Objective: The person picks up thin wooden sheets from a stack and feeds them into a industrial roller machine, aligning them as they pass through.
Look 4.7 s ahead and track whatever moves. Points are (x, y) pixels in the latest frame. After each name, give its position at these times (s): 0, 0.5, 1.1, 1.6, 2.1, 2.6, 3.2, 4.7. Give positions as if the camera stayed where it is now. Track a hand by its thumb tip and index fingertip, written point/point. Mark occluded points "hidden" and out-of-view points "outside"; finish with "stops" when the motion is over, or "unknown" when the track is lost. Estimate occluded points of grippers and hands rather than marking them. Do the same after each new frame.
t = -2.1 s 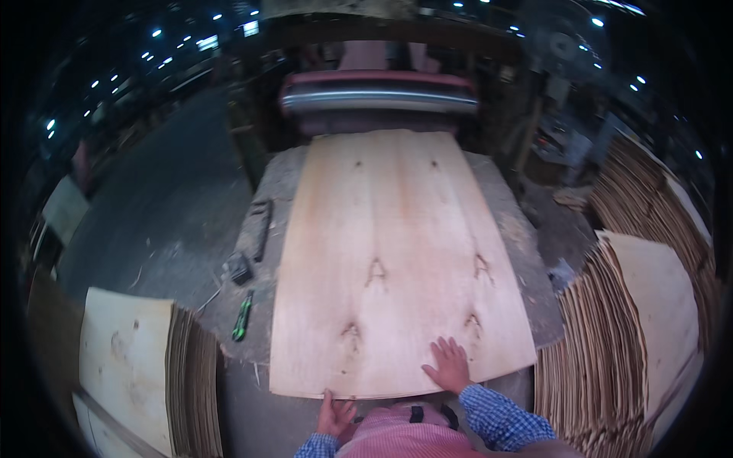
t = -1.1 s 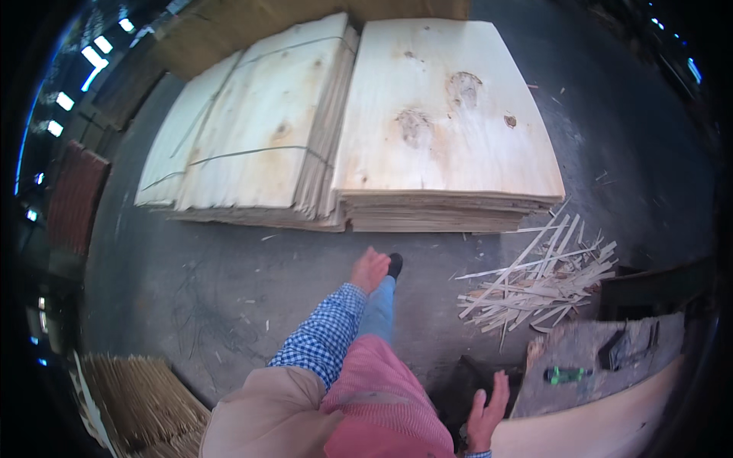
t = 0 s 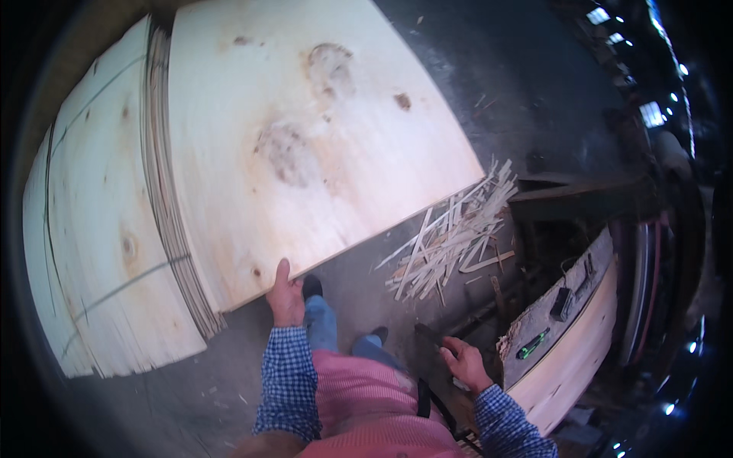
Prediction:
pale veneer sheets with large knots: (304, 120) (289, 226) (292, 341) (265, 358) (332, 431) (506, 428) (564, 360) (583, 318)
left hand: (281, 261)/(279, 253) (233, 412)/(227, 396) outside (170, 434)/(177, 427) outside outside (513, 369)/(511, 357) (262, 432)/(262, 428)
right hand: (444, 351)/(448, 340) (442, 275)/(456, 261) (413, 346)/(409, 337) (431, 415)/(431, 400) outside/(433, 453) outside (550, 437)/(551, 432) (427, 360)/(431, 345)

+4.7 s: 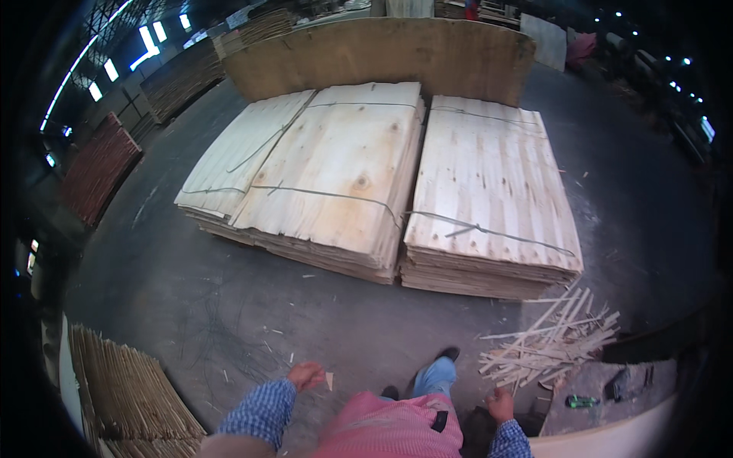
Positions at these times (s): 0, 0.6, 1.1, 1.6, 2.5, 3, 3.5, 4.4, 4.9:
knotted gray binding strap: (487, 230) (487, 246) (477, 262) (454, 295) hidden hidden hidden hidden hidden
rippled veneer sheet: (490, 177) (490, 177) (490, 177) (490, 177) (490, 177) (500, 158) (512, 144) (472, 218) (490, 212)
thin gray binding strap: (487, 116) (487, 116) (487, 116) (487, 116) (487, 116) (487, 116) (497, 101) (465, 138) (466, 147)
left hand: (318, 369)/(320, 368) (319, 328)/(328, 333) (400, 244)/(406, 239) (389, 311)/(397, 308) (236, 316)/(236, 300) (379, 249)/(379, 252) (431, 196)/(438, 206) (326, 237)/(323, 242) (354, 216)/(353, 212)
right hand: (487, 398)/(497, 390) (459, 247)/(463, 240) (396, 266)/(400, 279) (606, 238)/(583, 243) (428, 326)/(432, 322) (470, 254)/(470, 255) (503, 231)/(494, 229) (474, 317)/(478, 319) (519, 305)/(516, 310)

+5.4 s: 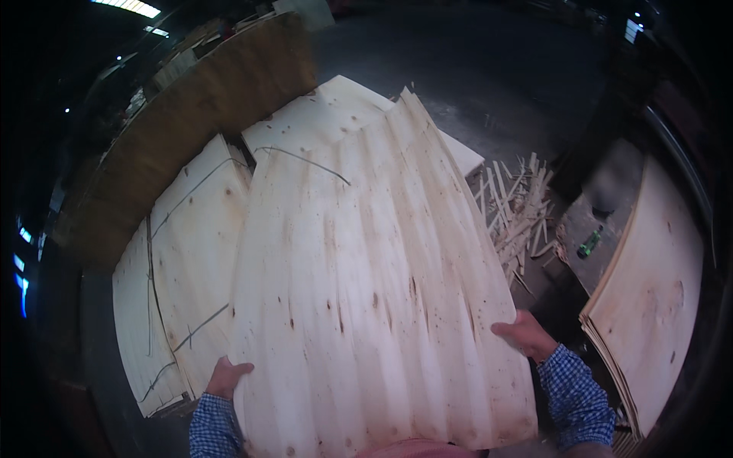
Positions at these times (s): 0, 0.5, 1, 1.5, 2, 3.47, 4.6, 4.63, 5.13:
rippled veneer sheet: (372, 286) (451, 392) outside (186, 418) (176, 452) (90, 374) (208, 257) (208, 257) hidden
thin gray binding strap: (304, 159) (206, 208) (167, 232) stops
veneer sheet with gray streaks: hidden hidden hidden hidden hidden (184, 437) (220, 376) (219, 376) (161, 374)
left hand: (251, 369)/(250, 359) (224, 381)/(223, 355) (200, 355)/(218, 337) (203, 317)/(207, 309) (189, 405)/(190, 414) (172, 413)/(185, 422) (180, 386)/(183, 391) (180, 383)/(182, 388) (175, 390)/(184, 400)
right hand: (497, 328)/(492, 322) outside/(508, 451) outside outside outside outside/(227, 448) (236, 452)/(247, 446) (232, 454)/(245, 448) (199, 456)/(196, 451)

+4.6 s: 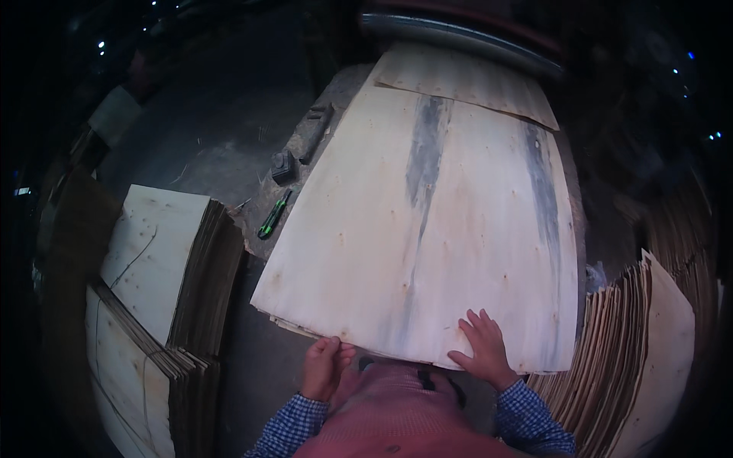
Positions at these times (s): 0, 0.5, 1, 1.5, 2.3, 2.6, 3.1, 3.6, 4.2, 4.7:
veneer sheet with gray streaks: (447, 206) (437, 207) (467, 181) (467, 167) (460, 156) (458, 149) (465, 114) (439, 129) (468, 86) (468, 86)
veneer sheet with long brown cracks: hidden hidden hidden hidden hidden hidden hidden (355, 313) (428, 195) (436, 179)
left hand: (334, 337)/(339, 341) (348, 336)/(364, 342) (372, 336)/(393, 341) (353, 316)/(369, 326) (345, 319)/(360, 326) (343, 317)/(356, 323) (352, 323)/(364, 330) (341, 326)/(355, 331) (324, 312)/(331, 320) (337, 285)/(351, 282)
right hand: (452, 352)/(462, 321) (460, 361)/(468, 337) (464, 350)/(470, 334) (459, 345)/(467, 321) (462, 339)/(462, 306) (450, 334)/(443, 300) (458, 296)/(450, 265) (454, 310)/(441, 285) (475, 184)/(482, 172) (481, 345)/(485, 301)

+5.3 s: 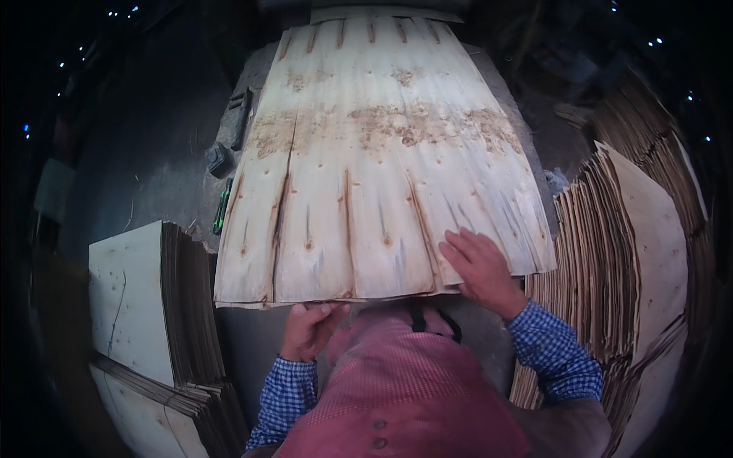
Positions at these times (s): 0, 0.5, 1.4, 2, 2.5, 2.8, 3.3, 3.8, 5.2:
veneer sheet with long brown cracks: (378, 137) (401, 163) (394, 374) (394, 374) hidden hidden hidden hidden hidden
veneer sheet with brown band and gray knots: hidden (377, 322) (378, 387) (383, 424) (388, 419) (391, 402) (359, 341) (359, 341) hidden
yellowish veneer sheet with small knots: hidden hidden hidden hidden (379, 424) (379, 424) (379, 424) outside (377, 396)
left hand: (325, 306)/(329, 286) (323, 369)/(319, 337) (331, 455)/(328, 436) outside/(332, 445) (316, 453)/(323, 445) outside outside outside outside
right hand: (468, 271)/(453, 243) (467, 249)/(459, 225) (419, 428)/(423, 412) (448, 447)/(446, 443) (450, 437)/(447, 435) (443, 416)/(440, 411) (422, 385)/(426, 375) outside (423, 392)/(419, 382)

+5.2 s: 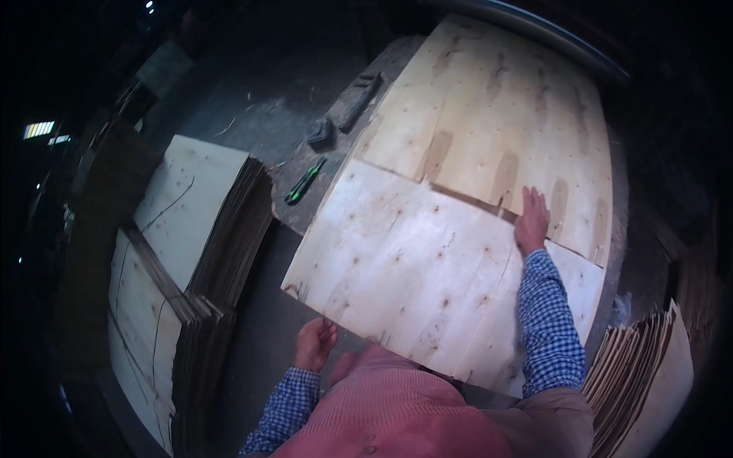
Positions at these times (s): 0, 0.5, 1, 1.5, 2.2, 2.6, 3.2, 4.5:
yellowish veneer sheet with small knots: (504, 120) (520, 103) (520, 103) (520, 103) hidden hidden hidden hidden
whitish veneer sheet with small knots: (435, 275) (444, 220) (463, 227) (481, 198) (514, 115) (547, 95) (547, 95) hidden
striped speckled veneer sheet: hidden hidden hidden hidden (453, 274) (475, 217) (555, 269) (480, 241)
left hand: (320, 320)/(325, 320) (322, 312)/(328, 318) (313, 310)/(327, 315) (318, 323)/(333, 299) (331, 323)/(330, 332) (330, 319)/(338, 322) (322, 261)/(340, 272) (294, 419)/(294, 426)
right hand: (525, 216)/(528, 188) (497, 278)/(507, 259) (448, 380)/(472, 350) (459, 395)/(469, 366) (506, 220)/(508, 193) (503, 220)/(516, 205) (468, 370)/(485, 345) (485, 362)/(491, 336)

